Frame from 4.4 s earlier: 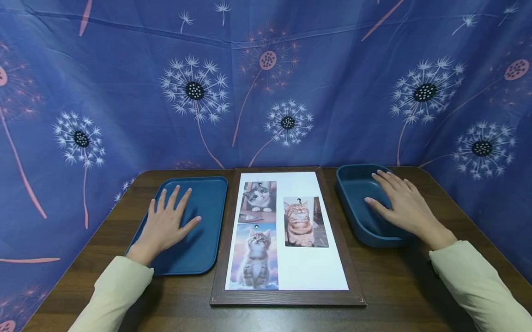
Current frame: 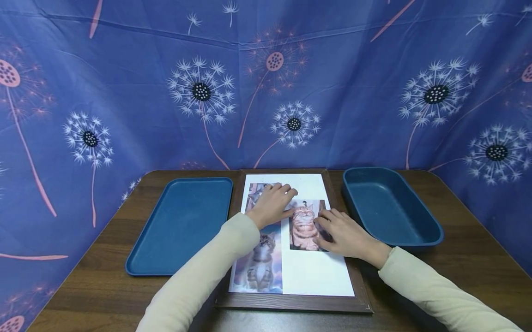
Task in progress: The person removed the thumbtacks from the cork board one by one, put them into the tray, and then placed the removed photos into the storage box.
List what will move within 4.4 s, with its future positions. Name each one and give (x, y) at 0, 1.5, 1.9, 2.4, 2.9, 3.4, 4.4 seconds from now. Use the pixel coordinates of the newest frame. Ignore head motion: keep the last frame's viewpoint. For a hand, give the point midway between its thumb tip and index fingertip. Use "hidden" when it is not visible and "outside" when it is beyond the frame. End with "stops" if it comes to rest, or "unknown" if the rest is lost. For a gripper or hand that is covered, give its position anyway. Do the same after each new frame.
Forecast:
left hand: (302, 203) (313, 204) stops

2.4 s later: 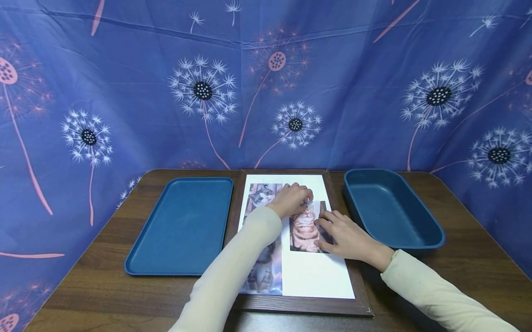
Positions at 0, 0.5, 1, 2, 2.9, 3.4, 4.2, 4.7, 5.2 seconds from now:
small thumbtack: (305, 204) (305, 204) (305, 204) (306, 204) (305, 203) (304, 202) (292, 201) (273, 198) (250, 195)
left hand: (314, 205) (315, 206) (314, 208) (312, 206) (312, 207) (312, 206) (297, 204) (278, 201) (255, 197)

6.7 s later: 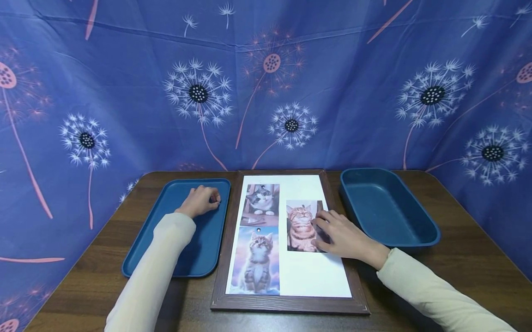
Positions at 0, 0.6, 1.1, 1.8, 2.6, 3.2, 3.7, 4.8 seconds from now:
left hand: (222, 204) (222, 203) (225, 199) (231, 197) (252, 198) (271, 203) (287, 204) (301, 208)

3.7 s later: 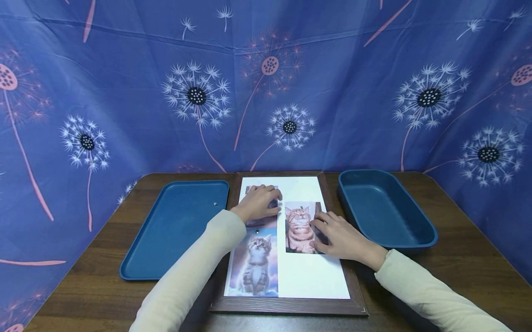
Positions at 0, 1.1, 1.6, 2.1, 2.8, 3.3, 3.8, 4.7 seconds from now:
left hand: (286, 206) (299, 210) stops
right hand: (318, 236) (317, 236) (317, 236) (318, 230) (332, 212) (348, 202) (368, 200) (403, 196)

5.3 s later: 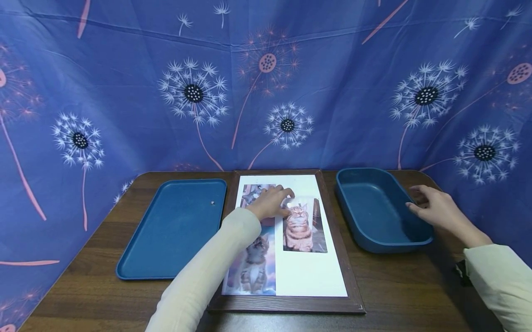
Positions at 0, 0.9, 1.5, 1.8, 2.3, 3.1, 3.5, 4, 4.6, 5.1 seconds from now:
orange cat photo: (304, 225) (304, 224) (304, 222) (303, 221) (303, 220) (304, 214) (310, 207) (324, 203) (343, 199) (358, 204)
left hand: (298, 207) (298, 206) (297, 203) (298, 202) (298, 199) (300, 192) (305, 185) (316, 181) (331, 179) (345, 182)

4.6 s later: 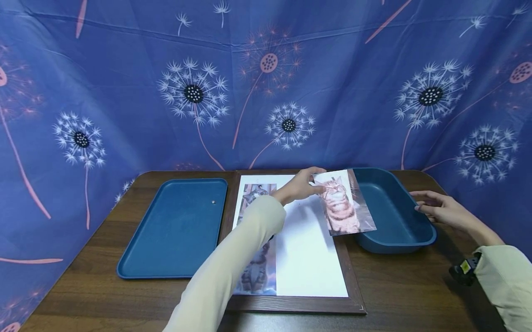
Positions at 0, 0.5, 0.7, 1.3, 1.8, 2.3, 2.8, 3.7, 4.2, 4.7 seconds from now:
orange cat photo: (344, 201) (359, 206) (363, 208) (365, 213) (364, 218) (365, 218) (369, 221) (379, 223) stops
left hand: (332, 181) (346, 184) (350, 185) (353, 189) (357, 192) (360, 195) (366, 197) (374, 211) (367, 204) (339, 196)

